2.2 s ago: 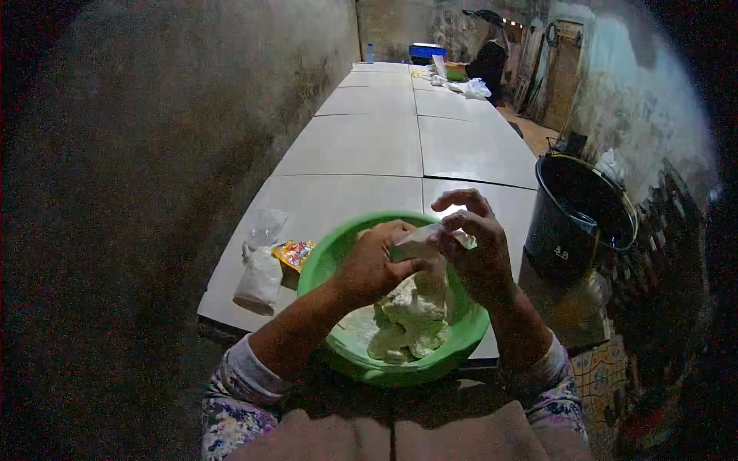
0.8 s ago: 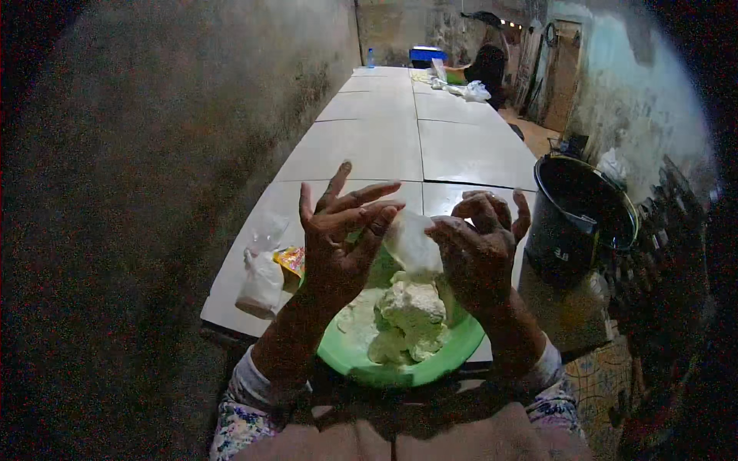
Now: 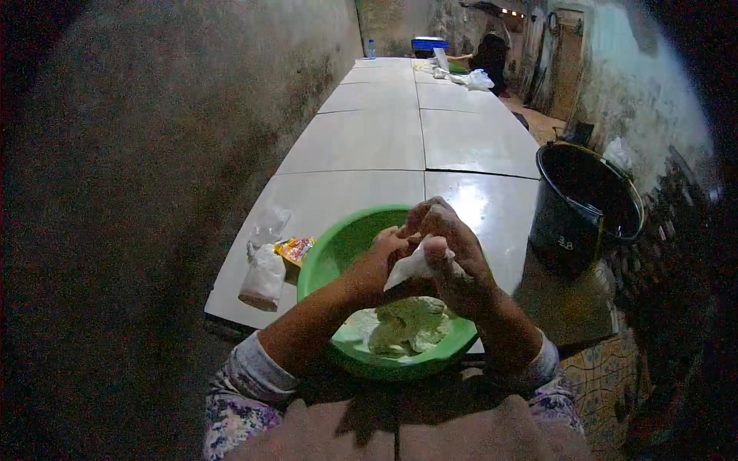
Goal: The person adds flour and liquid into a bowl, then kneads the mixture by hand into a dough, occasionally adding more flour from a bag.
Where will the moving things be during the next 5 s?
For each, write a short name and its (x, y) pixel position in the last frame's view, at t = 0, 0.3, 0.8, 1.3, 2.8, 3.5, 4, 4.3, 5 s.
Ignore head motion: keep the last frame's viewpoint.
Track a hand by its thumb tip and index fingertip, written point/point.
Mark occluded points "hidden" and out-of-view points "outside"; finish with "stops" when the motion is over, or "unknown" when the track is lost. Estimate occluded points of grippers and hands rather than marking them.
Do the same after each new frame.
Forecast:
translucent empty plastic bag: (413, 265) (414, 260) (436, 244) (432, 221) (432, 239) (446, 244) stops
left hand: (435, 286)/(439, 251) (441, 256)/(435, 248) (427, 261)/(421, 240) (412, 232)/(407, 228) (410, 248)/(413, 208) (409, 248)/(405, 235) (409, 264)/(409, 227) (408, 273)/(416, 250) (415, 289)/(413, 244)
right hand: (414, 242)/(420, 234) (418, 217)/(420, 235) (462, 185)/(446, 216) (443, 253)/(473, 182) (450, 258)/(447, 237) (439, 257)/(436, 239) (439, 251)/(441, 235) (435, 259)/(439, 241) (436, 260)/(434, 244)

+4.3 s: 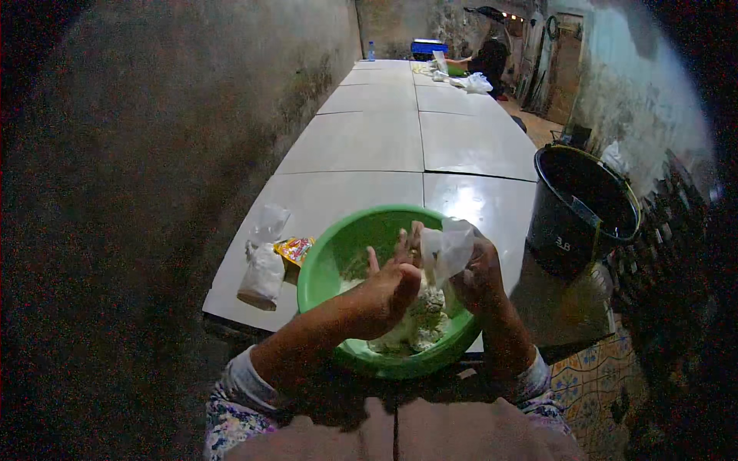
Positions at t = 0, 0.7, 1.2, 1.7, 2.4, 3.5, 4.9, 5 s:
translucent empty plastic bag: (445, 249) (450, 246) (437, 263) (435, 265) (437, 264) (366, 222) (276, 224) (276, 224)
lump of white dough: (420, 316) (420, 316) (420, 316) (420, 316) (420, 316) (420, 316) (397, 305) (397, 303)
left hand: (410, 271)/(417, 249) (416, 287)/(414, 243) (406, 265)/(400, 249) (400, 258)/(398, 244) (402, 258)/(395, 244) (346, 221)/(343, 223) (367, 230)/(358, 210) (365, 235)/(359, 210)
right hand: (436, 258)/(440, 240) (436, 259)/(435, 243) (431, 269)/(434, 245) (432, 265)/(437, 248) (433, 265)/(437, 244) (426, 272)/(442, 220) (425, 313)/(385, 285) (419, 314)/(384, 286)

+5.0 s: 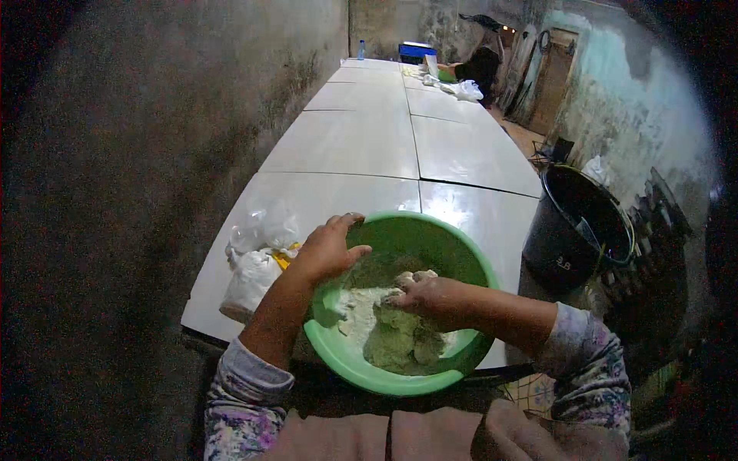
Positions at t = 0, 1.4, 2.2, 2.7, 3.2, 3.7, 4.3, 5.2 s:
lump of white dough: (411, 324) (408, 334) (431, 340) (405, 318) (405, 313) (414, 307) (430, 331) (404, 317)
green plastic bowl: (401, 303) (415, 320) (416, 320) (417, 320) (421, 321) (421, 312) stops
left hand: (366, 245)/(360, 217) (371, 247)/(390, 224) (371, 251)/(388, 221) (372, 257)/(391, 219) (378, 255)/(389, 223) (370, 252)/(389, 217) (369, 249)/(382, 219) (372, 257)/(383, 222)
right hand: (421, 329)/(386, 300) (403, 315)/(394, 298) (427, 360)/(407, 354) (385, 308)/(384, 295) (407, 342)/(366, 315) (414, 283)/(412, 253) (453, 349)/(441, 346) (428, 295)/(413, 270)

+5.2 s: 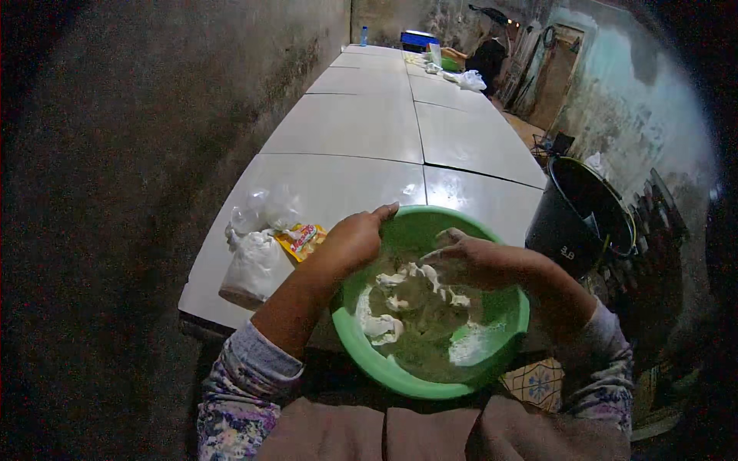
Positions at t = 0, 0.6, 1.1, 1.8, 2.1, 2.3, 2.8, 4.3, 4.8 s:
lump of white dough: (415, 304) (426, 344) (445, 345) (426, 308) (434, 317) (448, 343) (414, 328) (422, 295) (437, 340)
right hand: (437, 282)/(420, 256) (432, 363)/(401, 348) (440, 357)/(430, 351) (475, 323)/(453, 288) (475, 321)/(457, 304) (495, 343)/(475, 333) (406, 323)/(394, 307) (438, 288)/(428, 264) (435, 371)/(423, 359)

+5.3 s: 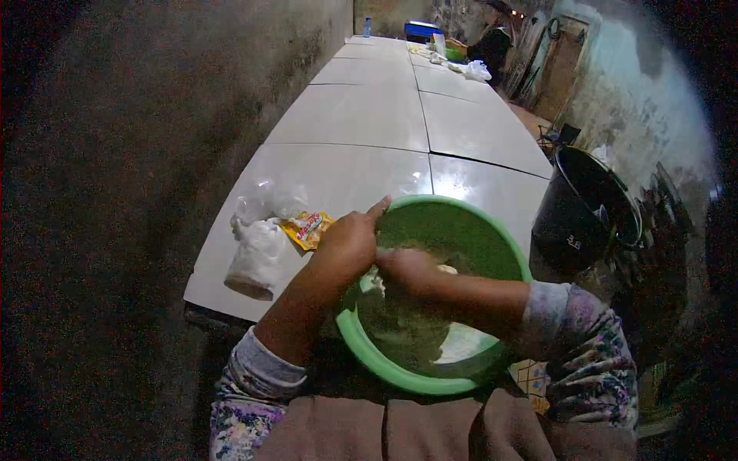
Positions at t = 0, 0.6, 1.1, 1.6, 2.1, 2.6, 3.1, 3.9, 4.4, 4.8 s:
lump of white dough: (404, 294) (425, 294) (430, 299) (474, 284) (442, 284) (426, 287) (450, 302) (446, 270) (469, 322) (413, 312)
left hand: (367, 230)/(383, 198) (372, 231)/(386, 199) (379, 238)/(391, 202) (376, 246)/(389, 204) (380, 237)/(399, 201) (384, 236)/(400, 203) (389, 239)/(403, 204) (383, 237)/(391, 203) (388, 240)/(396, 204) (384, 235)/(396, 200)
right hand: (385, 275)/(386, 273) (395, 282)/(377, 269) (408, 343)/(398, 334) (485, 294)/(474, 282) (424, 312)/(413, 311) (410, 273)/(402, 250) (453, 356)/(434, 348) (456, 272)/(445, 238) (478, 325)/(455, 291) (416, 286)/(416, 290)

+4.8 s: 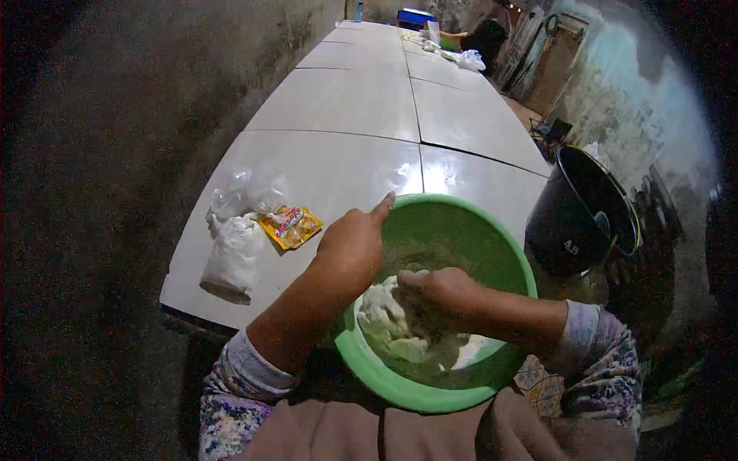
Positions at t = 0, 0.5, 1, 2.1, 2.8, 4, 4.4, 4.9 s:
lump of white dough: (401, 316) (408, 302) (437, 320) (407, 293) (448, 310) (404, 326) (407, 320) (394, 306)
right hand: (405, 289)/(405, 292) (434, 278)/(422, 247) (439, 325)/(416, 293) (415, 284)/(400, 251) (455, 309)/(454, 276) (395, 306)/(385, 293) (445, 321)/(411, 278) (403, 301)/(400, 269)

